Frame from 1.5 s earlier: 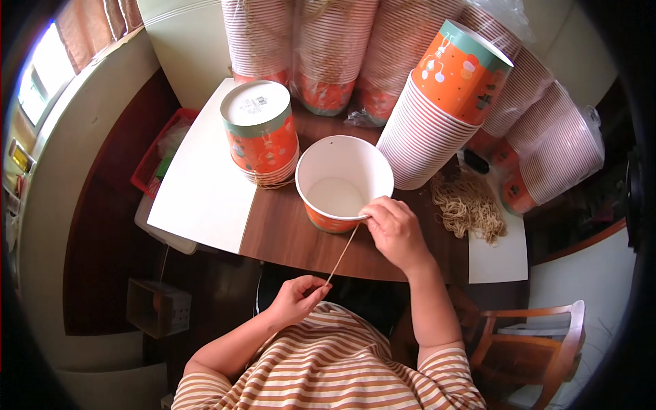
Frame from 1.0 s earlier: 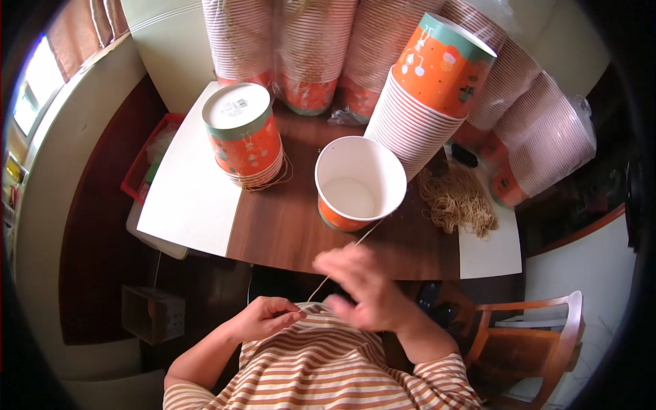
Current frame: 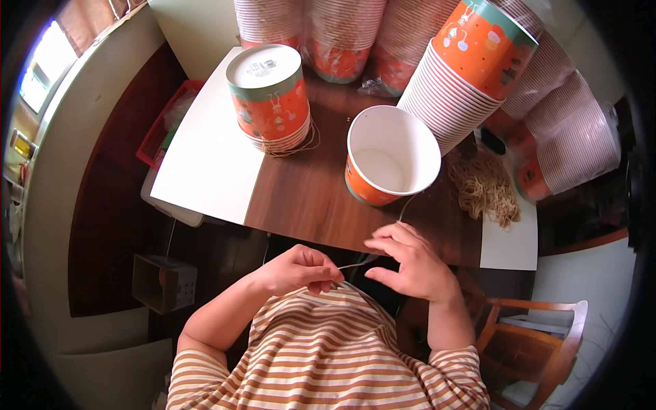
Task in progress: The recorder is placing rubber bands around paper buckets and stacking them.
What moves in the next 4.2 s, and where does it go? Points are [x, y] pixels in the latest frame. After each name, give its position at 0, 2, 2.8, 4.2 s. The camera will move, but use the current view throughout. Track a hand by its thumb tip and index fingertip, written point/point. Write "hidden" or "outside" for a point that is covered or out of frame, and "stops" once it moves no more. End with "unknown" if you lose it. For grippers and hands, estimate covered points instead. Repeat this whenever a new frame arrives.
orange paper bucket: [392, 156] [392, 156] [389, 155] [400, 188]
tan string: [369, 259] [390, 230] [377, 224] [344, 183]
left hand: [336, 268]/[340, 279] [338, 275]/[338, 270] [360, 118]/[357, 106] [327, 186]/[329, 182]
right hand: [372, 274]/[371, 245] [351, 271]/[353, 265] [379, 231]/[381, 230] [353, 182]/[354, 183]

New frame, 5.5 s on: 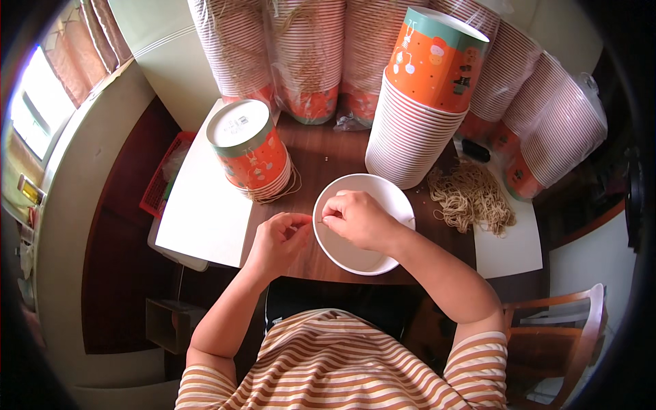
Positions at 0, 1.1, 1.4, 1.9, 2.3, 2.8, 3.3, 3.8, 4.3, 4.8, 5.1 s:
orange paper bucket: [364, 224] [364, 224] [364, 224] [364, 224] [364, 224] [364, 224] [364, 224] [364, 224] [351, 223] [314, 216] [315, 213]
tan string: [319, 221] [326, 250] [341, 259] [330, 251] [327, 249] [330, 237] [349, 231] [355, 240] [339, 250] [312, 238] [315, 234]
left hand: [308, 230]/[308, 222] [308, 251]/[310, 249] [308, 274]/[309, 273] [324, 247]/[328, 246] [318, 248]/[323, 243] [327, 255]/[332, 252] [322, 256]/[327, 254] [321, 271]/[320, 265] [322, 278]/[320, 272] [312, 275]/[308, 271] [312, 275]/[308, 271]
right hand: [327, 220]/[329, 218] [334, 274]/[336, 241] [363, 278]/[360, 259] [344, 257]/[333, 251] [329, 250]/[320, 246] [322, 245]/[317, 240] [348, 261]/[347, 253] [344, 277]/[343, 272] [343, 280]/[341, 271] [321, 277]/[318, 270] [325, 270]/[320, 265]

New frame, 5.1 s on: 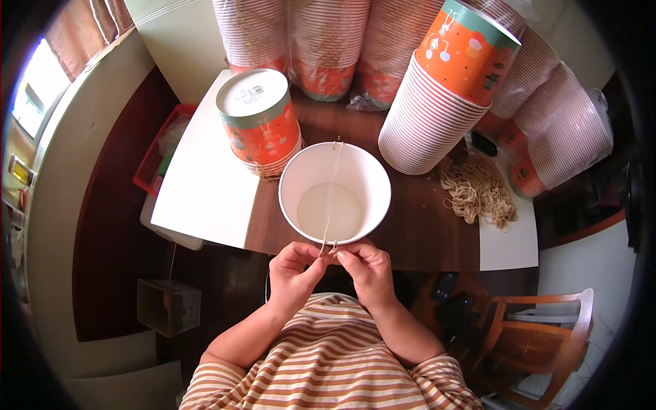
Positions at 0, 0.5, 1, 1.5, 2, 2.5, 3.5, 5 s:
tan string: [329, 215] [333, 215] [335, 215] [334, 214] [332, 213] [325, 210] [298, 219] [317, 209]
right hand: [339, 254]/[334, 249] [341, 254]/[332, 252] [344, 249]/[333, 247] [339, 249]/[332, 247] [347, 241]/[349, 242] [335, 258]/[331, 254] [336, 237]/[333, 239] [334, 233]/[330, 235]

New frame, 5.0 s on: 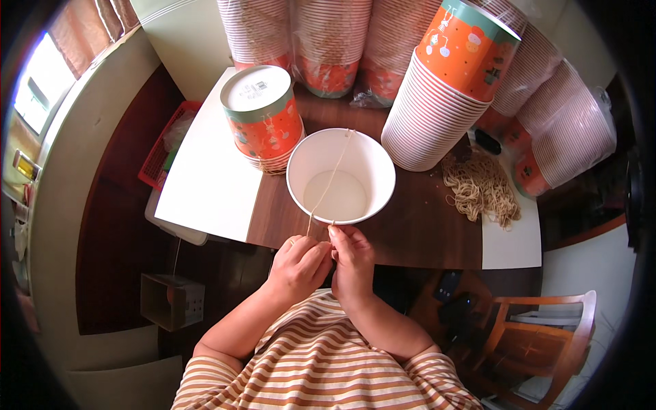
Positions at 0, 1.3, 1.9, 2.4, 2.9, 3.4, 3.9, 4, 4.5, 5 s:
orange paper bucket: [340, 176] [342, 172] [343, 176] [345, 208] [359, 200] [360, 173] [364, 176] [363, 180] [356, 186] [351, 189]
tan string: [319, 202] [325, 196] [317, 206] [336, 215] [351, 214] [370, 246] [301, 178] [297, 179] [386, 204] [362, 206]
left hand: [328, 254]/[331, 245] [326, 249]/[331, 242] [295, 193]/[277, 173] [294, 185]/[296, 167] [338, 239]/[340, 214] [358, 271]/[358, 254] [293, 193]/[285, 179] [300, 190]/[290, 177] [294, 178]/[297, 175] [289, 177]/[292, 178]
right hand: [335, 227]/[332, 229] [337, 220]/[333, 223] [386, 209]/[381, 208] [392, 205]/[375, 202] [412, 214]/[410, 209] [411, 219]/[411, 216] [423, 218]/[417, 210] [422, 220]/[418, 213] [411, 228]/[417, 222] [399, 231]/[408, 222]

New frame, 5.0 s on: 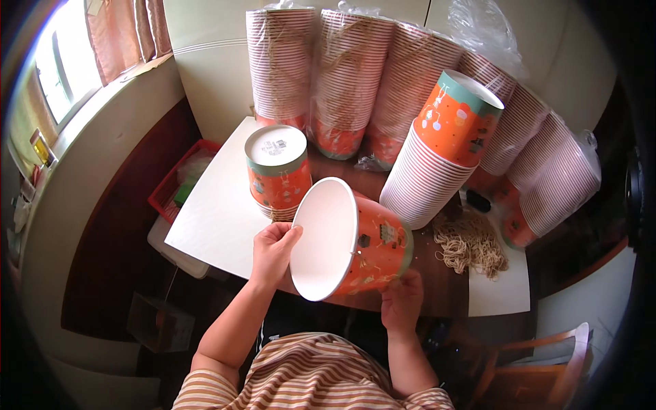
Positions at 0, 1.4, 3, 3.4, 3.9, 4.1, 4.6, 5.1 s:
orange paper bucket: [351, 241] [367, 171] [281, 165] stops
tan string: [359, 256] [349, 206] [294, 220] stops
left hand: [298, 226]/[300, 228] [336, 220]/[330, 205] [241, 184]/[257, 182] [244, 184]/[258, 184] [247, 185]/[260, 184] [248, 185]/[260, 185] [249, 186]/[259, 185] [250, 190]/[258, 187]
right hand: [389, 279]/[398, 272] [412, 204]/[419, 203] [282, 156]/[280, 146] [277, 162]/[277, 150] [279, 163]/[279, 154] [280, 165]/[279, 156] [280, 166]/[280, 158] [302, 166]/[303, 154]

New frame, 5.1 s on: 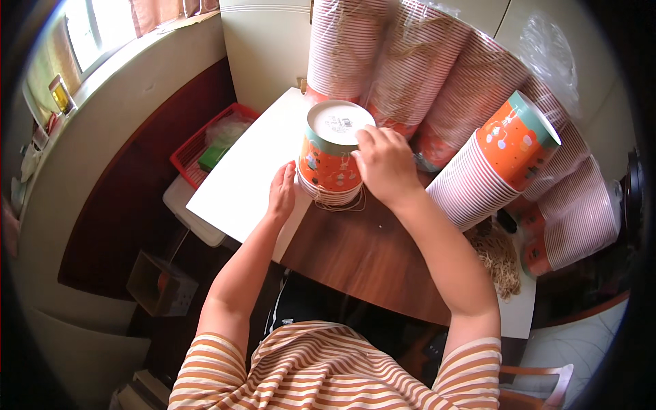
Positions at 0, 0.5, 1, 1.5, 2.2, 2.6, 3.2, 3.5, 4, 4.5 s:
tan string: [339, 208] [344, 208] [338, 196] [369, 183] [350, 208] stops
orange paper bucket: [518, 140] [518, 140] [518, 140] [518, 140] [518, 140] [514, 139] [522, 126] [590, 97] [453, 235] [395, 273]
left hand: [288, 166]/[295, 163] [324, 197]/[327, 190] [326, 199]/[327, 195] [327, 199]/[328, 196] [316, 211]/[317, 203] [345, 245]/[350, 238] [355, 248]/[358, 244] [354, 248]/[358, 244] [378, 241]/[380, 225] [379, 235]/[389, 225]
right hand: [357, 151]/[361, 140] [352, 208]/[354, 204] [340, 191]/[334, 197] [373, 184]/[375, 189] [397, 189]/[396, 187] [536, 144]/[551, 131] [549, 118]/[556, 114] unknown

